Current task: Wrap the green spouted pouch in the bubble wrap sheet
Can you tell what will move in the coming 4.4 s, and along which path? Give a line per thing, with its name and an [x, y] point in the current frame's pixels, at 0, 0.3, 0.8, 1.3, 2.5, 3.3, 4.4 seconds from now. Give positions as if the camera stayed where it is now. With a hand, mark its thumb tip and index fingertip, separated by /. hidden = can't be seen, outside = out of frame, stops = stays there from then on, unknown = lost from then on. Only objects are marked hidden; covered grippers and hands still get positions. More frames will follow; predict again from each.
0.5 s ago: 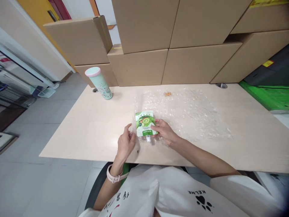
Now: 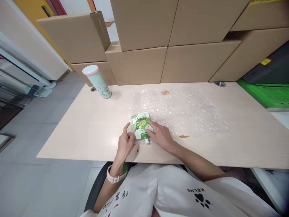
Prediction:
green spouted pouch: [142, 126] [142, 126] [159, 120] [161, 121] [176, 119] [195, 117] [195, 117]
clear bubble wrap sheet: [177, 112] [177, 112] [183, 110] [184, 110] [190, 111] [199, 112] [198, 110]
left hand: [134, 134]/[130, 123] [138, 134]/[128, 124] [165, 137]/[169, 132] [161, 140]/[170, 137] [178, 133]/[182, 126] [197, 137]/[211, 130] [194, 132]/[201, 130]
right hand: [148, 129]/[147, 121] [149, 131]/[146, 127] [167, 134]/[161, 133] [173, 131]/[167, 130] [187, 131]/[181, 128] [196, 133]/[191, 131] [204, 127]/[195, 129]

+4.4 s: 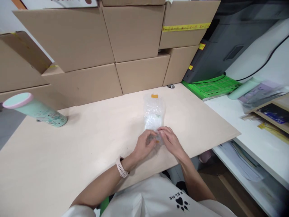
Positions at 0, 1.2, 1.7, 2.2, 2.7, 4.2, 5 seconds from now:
green spouted pouch: [153, 125] [137, 143] [135, 134] [133, 134] [133, 134] [126, 140] [123, 141]
clear bubble wrap sheet: [154, 118] [132, 144] [131, 141] [130, 139] [130, 139] [132, 125] [137, 128]
left hand: [155, 140]/[160, 136] [125, 122]/[135, 116] [131, 132]/[130, 124] [133, 136]/[131, 122] [130, 134]/[126, 122] [136, 140]/[136, 133] [130, 149]/[129, 142]
right hand: [161, 133]/[156, 135] [144, 144]/[145, 137] [139, 132]/[143, 125] unknown

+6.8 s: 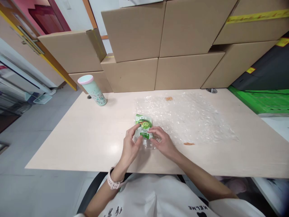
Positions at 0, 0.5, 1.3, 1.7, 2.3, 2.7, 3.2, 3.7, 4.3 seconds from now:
green spouted pouch: [144, 127] [146, 127] [160, 120] [161, 122] [153, 126] [156, 126] [155, 125] [166, 127] [171, 126]
clear bubble wrap sheet: [182, 119] [181, 118] [183, 112] [181, 113] [178, 117] [168, 118] [167, 118] [170, 122] [174, 123]
left hand: [141, 136]/[139, 126] [137, 134]/[132, 129] [170, 134]/[169, 121] [173, 134]/[171, 125] [153, 130]/[145, 120] [166, 140]/[170, 131] [166, 141]/[170, 131] [168, 142]/[163, 126] [171, 142]/[179, 134]
right hand: [152, 138]/[148, 133] [153, 137]/[149, 130] [167, 125]/[166, 134] [172, 125]/[169, 123] [159, 133]/[155, 129] [161, 138]/[160, 140] [173, 134]/[169, 132] [170, 140]/[164, 138] [189, 134]/[192, 132]

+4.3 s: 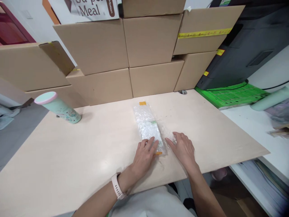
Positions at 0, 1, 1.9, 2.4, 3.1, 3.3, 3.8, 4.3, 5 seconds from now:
green spouted pouch: [150, 134] [149, 129] [142, 132] [140, 130] [142, 132] [139, 125] [137, 140] [139, 133] [126, 135]
clear bubble wrap sheet: [154, 130] [149, 127] [143, 137] [142, 135] [142, 136] [140, 129] [143, 131] [145, 122] [147, 124]
left hand: [152, 150]/[159, 141] [155, 151]/[157, 142] [136, 133]/[140, 124] [140, 135]/[139, 123] [133, 131]/[130, 123] [133, 131]/[126, 121] [142, 137]/[139, 125] [132, 132]/[127, 125] [116, 124]/[118, 123]
right hand: [168, 138]/[170, 136] [155, 134]/[154, 129] [146, 134]/[145, 129] [144, 136]/[139, 123] [147, 130]/[149, 118] [150, 127]/[150, 116] [143, 132]/[140, 126] [158, 125]/[156, 127] [136, 152]/[128, 138]

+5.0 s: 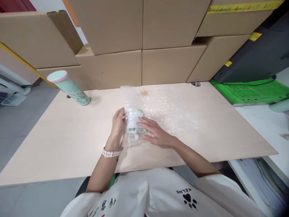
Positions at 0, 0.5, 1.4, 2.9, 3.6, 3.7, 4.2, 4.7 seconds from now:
green spouted pouch: [135, 121] [140, 124] [137, 124] [135, 124] [135, 123] [135, 123] [138, 123] [145, 123]
clear bubble wrap sheet: [156, 113] [161, 114] [157, 116] [157, 114] [158, 113] [157, 112] [157, 120] [159, 121]
left hand: [125, 110]/[126, 109] [151, 137]/[153, 128] [128, 151]/[129, 142] [144, 144]/[149, 134] [147, 141]/[151, 137] [147, 141]/[151, 136] [138, 134]/[133, 121] [147, 140]/[155, 137]
right hand: [143, 137]/[136, 124] [153, 123]/[149, 120] [140, 124]/[143, 122] [142, 124]/[142, 134] [145, 126]/[140, 128] [146, 126]/[140, 127] [142, 132]/[138, 128] [157, 125]/[157, 130]

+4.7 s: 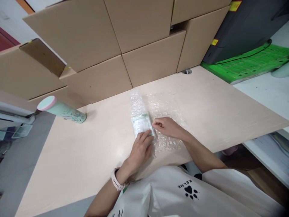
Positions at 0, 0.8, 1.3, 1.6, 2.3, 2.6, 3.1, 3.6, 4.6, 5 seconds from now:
green spouted pouch: [142, 127] [143, 128] [142, 125] [158, 127] [160, 129] [159, 128] [147, 137] [139, 127] [133, 125] [126, 115]
clear bubble wrap sheet: [156, 122] [159, 123] [159, 124] [166, 124] [164, 124] [163, 123] [144, 128] [142, 132] [135, 129] [127, 118]
left hand: [148, 144]/[155, 139] [145, 150]/[150, 153] [143, 135]/[137, 122] [157, 148]/[164, 132] [167, 153]/[168, 134] [163, 150]/[167, 144] [144, 136]/[146, 124] [133, 124]/[132, 116] [122, 121]/[118, 116] [120, 122]/[117, 116]
right hand: [155, 126]/[156, 131] [149, 126]/[150, 126] [145, 135]/[147, 131] [162, 138]/[158, 140] [168, 133]/[164, 131] [175, 127]/[175, 129] [153, 139]/[156, 131] [143, 125]/[146, 119] [138, 115]/[138, 112] [133, 120]/[136, 107]

